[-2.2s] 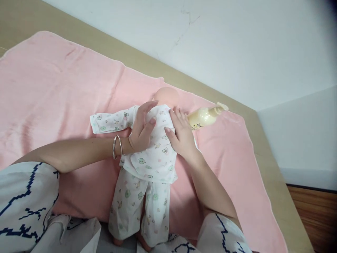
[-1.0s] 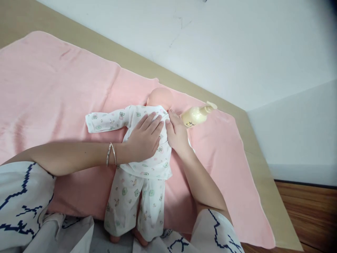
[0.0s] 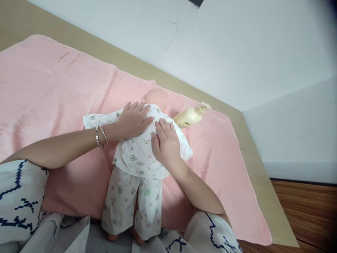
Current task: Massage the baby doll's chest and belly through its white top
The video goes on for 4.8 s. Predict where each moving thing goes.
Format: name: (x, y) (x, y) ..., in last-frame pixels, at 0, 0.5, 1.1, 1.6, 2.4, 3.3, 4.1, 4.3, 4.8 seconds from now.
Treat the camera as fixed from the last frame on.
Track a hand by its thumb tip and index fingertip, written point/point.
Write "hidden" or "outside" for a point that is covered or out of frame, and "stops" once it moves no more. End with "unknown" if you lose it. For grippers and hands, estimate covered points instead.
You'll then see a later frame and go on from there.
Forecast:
left hand: (151, 119)/(150, 108) (151, 119)/(147, 109) (151, 124)/(154, 113) (151, 133)/(155, 120) (150, 127)/(151, 113) (152, 126)/(153, 115) (149, 120)/(148, 109) (153, 134)/(155, 121) (150, 123)/(151, 111)
right hand: (156, 132)/(155, 121) (151, 133)/(150, 119) (152, 138)/(151, 121) (155, 128)/(158, 114) (159, 121)/(161, 110) (154, 128)/(156, 115) (151, 135)/(152, 119) (158, 124)/(161, 111) (154, 129)/(155, 115)

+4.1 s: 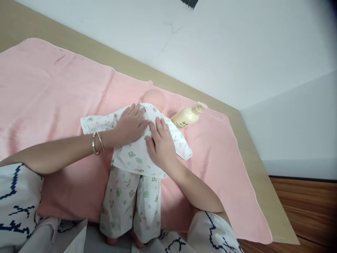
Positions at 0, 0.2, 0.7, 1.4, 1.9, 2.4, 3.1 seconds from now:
left hand: (147, 121)/(145, 110) (151, 135)/(153, 122) (147, 124)/(148, 111) (148, 122)/(150, 111) (150, 132)/(156, 122) (152, 133)/(157, 121) (145, 123)/(147, 111)
right hand: (149, 135)/(149, 120) (156, 124)/(158, 111) (152, 129)/(152, 115) (152, 131)/(152, 117) (157, 122)/(158, 112) (160, 120)/(157, 110) (160, 120)/(158, 112)

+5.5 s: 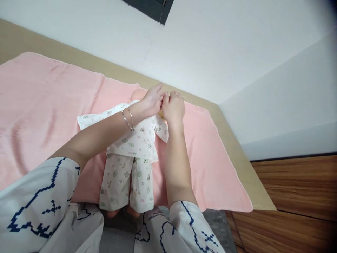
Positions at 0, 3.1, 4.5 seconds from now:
right hand: (168, 92)/(165, 95) (139, 109)/(133, 106) (138, 116)/(143, 110)

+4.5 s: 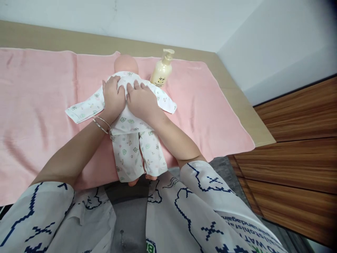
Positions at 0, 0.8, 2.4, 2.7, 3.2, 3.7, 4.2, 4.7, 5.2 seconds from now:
baby doll in white patterned pajamas: (133, 115) (133, 119) (132, 121) stops
left hand: (123, 81)/(121, 77) (127, 90)/(126, 83) (129, 101)/(129, 92) (125, 87)/(123, 91) (124, 98)/(126, 102) (125, 91)/(123, 87) (125, 92)/(124, 92) (123, 97)/(124, 99) (122, 90)/(121, 91)
right hand: (128, 91)/(130, 82) (130, 85)/(130, 86) (133, 84)/(129, 87) (130, 93)/(131, 98) (132, 86)/(129, 83) (131, 87)/(132, 84) (132, 88)/(131, 80) (132, 88)/(129, 86) (130, 93)/(130, 97)

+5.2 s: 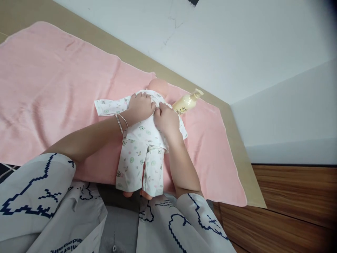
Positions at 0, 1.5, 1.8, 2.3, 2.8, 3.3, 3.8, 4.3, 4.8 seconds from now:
left hand: (152, 102)/(149, 102) (153, 105)/(151, 103) (155, 106)/(152, 98) (155, 105)/(152, 104) (154, 104)/(155, 96) stops
right hand: (158, 107)/(155, 110) (160, 107)/(158, 111) (161, 105)/(159, 108) (159, 106)/(159, 112) (162, 102)/(161, 94) (160, 104)/(158, 94) (160, 107)/(157, 98) stops

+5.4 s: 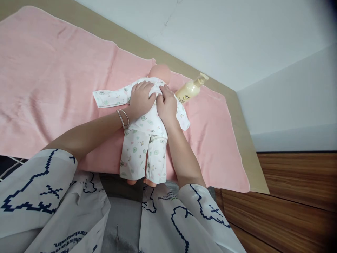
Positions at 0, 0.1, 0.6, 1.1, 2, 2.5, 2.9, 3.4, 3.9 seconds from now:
left hand: (155, 92)/(157, 84) (156, 92)/(157, 84) (158, 91)/(156, 85) (149, 110)/(148, 96) (104, 203)/(102, 206) (101, 216)/(91, 219) (95, 237)/(80, 237) (91, 243)/(85, 235) (94, 237)/(97, 228)
right hand: (158, 92)/(156, 86) (159, 92)/(156, 85) (160, 90)/(158, 84) (159, 112)/(167, 101) (129, 215)/(126, 213) (131, 234)/(130, 237) (126, 248)/(125, 247) (137, 228)/(136, 227) (121, 237)/(120, 235)

